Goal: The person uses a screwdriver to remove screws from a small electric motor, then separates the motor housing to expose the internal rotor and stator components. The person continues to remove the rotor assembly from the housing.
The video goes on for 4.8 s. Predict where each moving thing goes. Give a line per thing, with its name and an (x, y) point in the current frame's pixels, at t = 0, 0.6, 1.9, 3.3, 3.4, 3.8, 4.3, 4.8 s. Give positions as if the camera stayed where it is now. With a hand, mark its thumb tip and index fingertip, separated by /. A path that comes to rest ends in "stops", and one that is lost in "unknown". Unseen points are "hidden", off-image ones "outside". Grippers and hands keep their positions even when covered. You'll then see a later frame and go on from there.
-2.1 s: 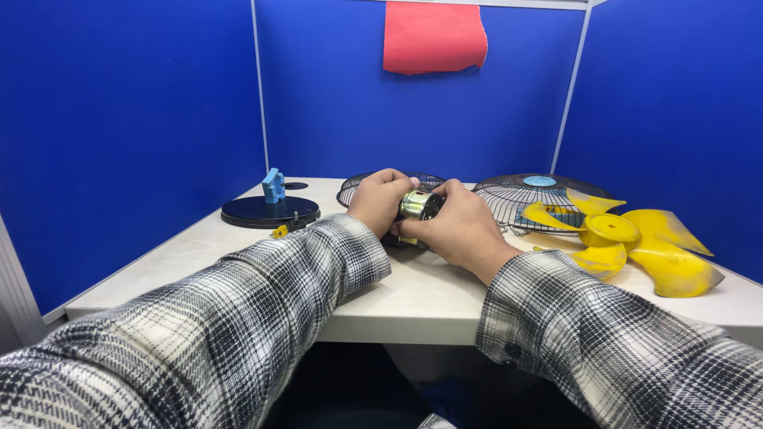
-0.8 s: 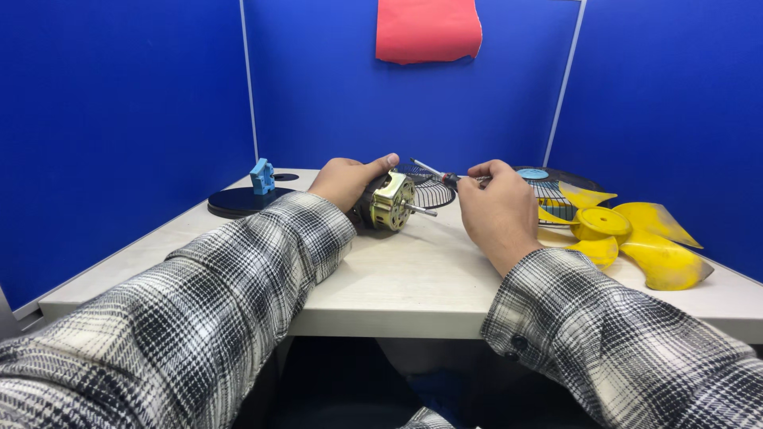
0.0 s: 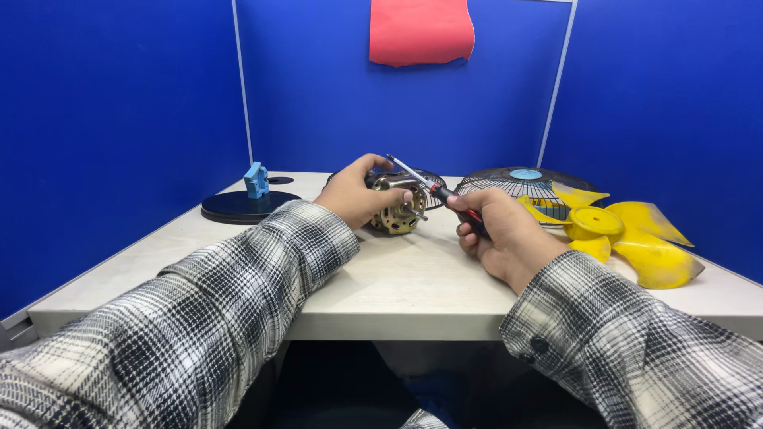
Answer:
red and black screwdriver: (444, 195) (458, 209) (458, 207) (460, 218) (458, 217) (462, 199) (444, 212) (441, 198)
left hand: (410, 197)/(391, 172) (403, 195)/(392, 174) (404, 199)/(390, 181) (400, 203)/(394, 181) (399, 205)/(392, 182) (402, 204)/(392, 181) (399, 204)/(387, 179) (395, 203)/(379, 176)
right hand: (453, 197)/(460, 204) (467, 199)/(454, 218) (464, 201)/(454, 212) (458, 200)/(436, 227) (450, 201)/(436, 232) (457, 176)/(440, 200) (440, 210)/(451, 230) (455, 211)/(470, 211)

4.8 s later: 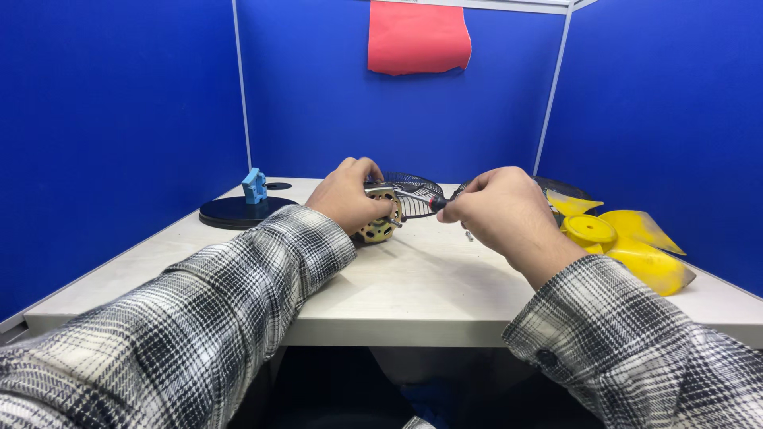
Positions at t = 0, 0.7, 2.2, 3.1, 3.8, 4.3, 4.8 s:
red and black screwdriver: (436, 205) (449, 195) (450, 199) (449, 199) (448, 199) (448, 203) (449, 206)
right hand: (450, 218)/(465, 218) (463, 190)/(492, 171) (471, 192)/(487, 187) (473, 178)/(479, 192) (469, 187)/(480, 198) (476, 194)/(482, 213) (492, 193)/(489, 212)

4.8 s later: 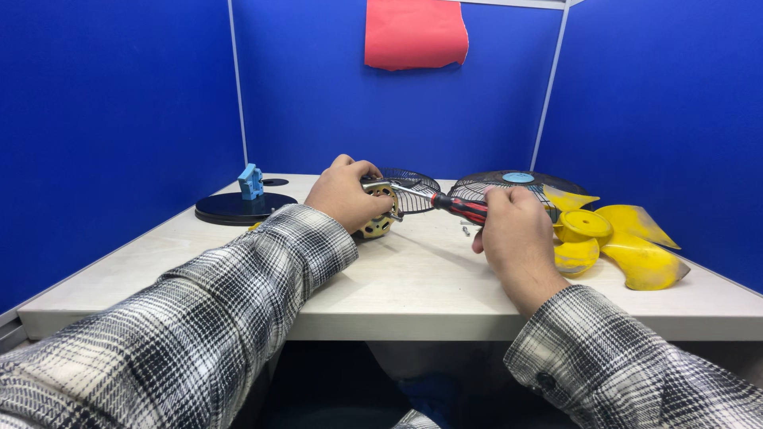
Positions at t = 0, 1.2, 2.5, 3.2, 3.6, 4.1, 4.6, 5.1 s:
motor front housing with stator: (377, 212) (377, 213) (376, 213) (378, 215) (380, 215) (394, 217) stops
red and black screwdriver: (447, 203) (447, 202) (446, 204) (452, 234) (433, 233) stops
left hand: (387, 203)/(375, 182) (388, 204)/(375, 185) (387, 204)/(373, 185) (388, 210)/(379, 184) (395, 212)/(385, 183) (403, 213)/(398, 185) stops
right hand: (490, 190)/(487, 209) (473, 183)/(489, 196) (461, 211)/(470, 192) (464, 240)/(467, 229) (426, 201)/(433, 214) (411, 183)/(414, 196) stops

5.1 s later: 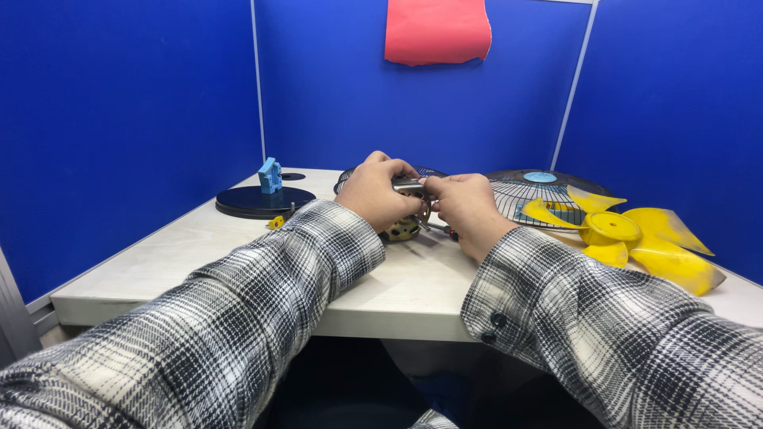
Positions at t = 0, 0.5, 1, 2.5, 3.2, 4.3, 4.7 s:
right hand: (424, 182)/(424, 193) (425, 182)/(426, 196) (426, 183)/(426, 198) (428, 182)/(426, 193) (427, 185)/(426, 196) (427, 184)/(425, 196) (450, 179)/(449, 182)

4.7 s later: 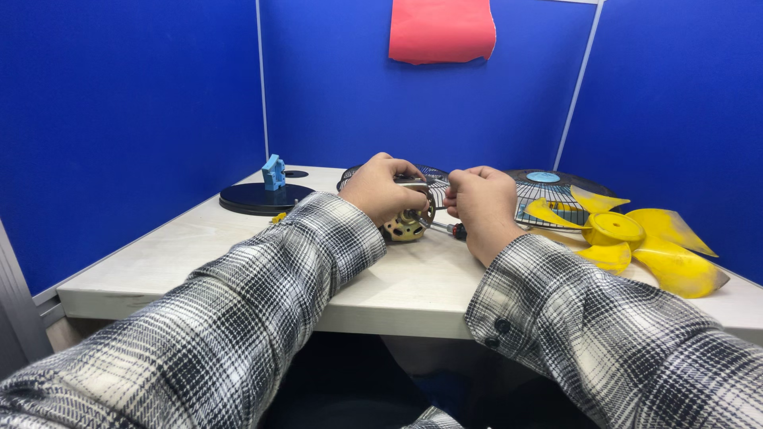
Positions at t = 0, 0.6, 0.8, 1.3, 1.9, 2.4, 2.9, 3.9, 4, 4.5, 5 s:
small silver screw: hidden hidden hidden (444, 170) (443, 167) (443, 166) (435, 174) (430, 177) (432, 175) stops
left hand: (424, 207)/(416, 186) (417, 213)/(435, 187) (415, 214)/(430, 187) (422, 206)/(411, 158) (430, 170)/(437, 168) (420, 167)/(421, 162) (422, 168)/(428, 162) (423, 173)/(429, 168) (427, 178)/(427, 166) (431, 170)/(421, 155) (419, 175)/(426, 152)
right hand: (452, 178)/(452, 180) (435, 189)/(431, 190) (433, 191)/(431, 189) (454, 168)/(448, 171) (445, 173)/(437, 172) (451, 173)/(445, 164) (449, 174)/(438, 169) (432, 182)/(427, 185) (434, 181)/(429, 186) stops

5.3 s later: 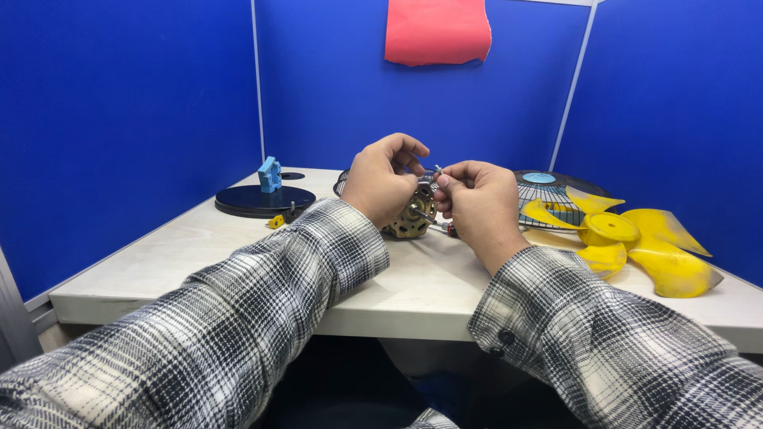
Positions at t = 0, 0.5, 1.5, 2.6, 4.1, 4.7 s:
motor front housing with stator: (411, 213) (411, 213) (411, 208) (421, 203) (428, 191) (452, 172)
motor rear housing with rotor: hidden hidden (383, 212) (390, 203) (384, 192) (366, 183)
small silver screw: (439, 169) (465, 163) hidden hidden hidden hidden
left hand: (416, 174)/(425, 154) (408, 173)/(413, 152) (401, 169)/(405, 184) (423, 144)/(434, 174) (401, 139)/(414, 167) (369, 134)/(375, 161)
right hand: (440, 176)/(434, 180) (470, 172)/(472, 172) (394, 217)/(427, 185) (429, 170)/(429, 181) (415, 193)/(435, 175) (468, 162)/(462, 164)

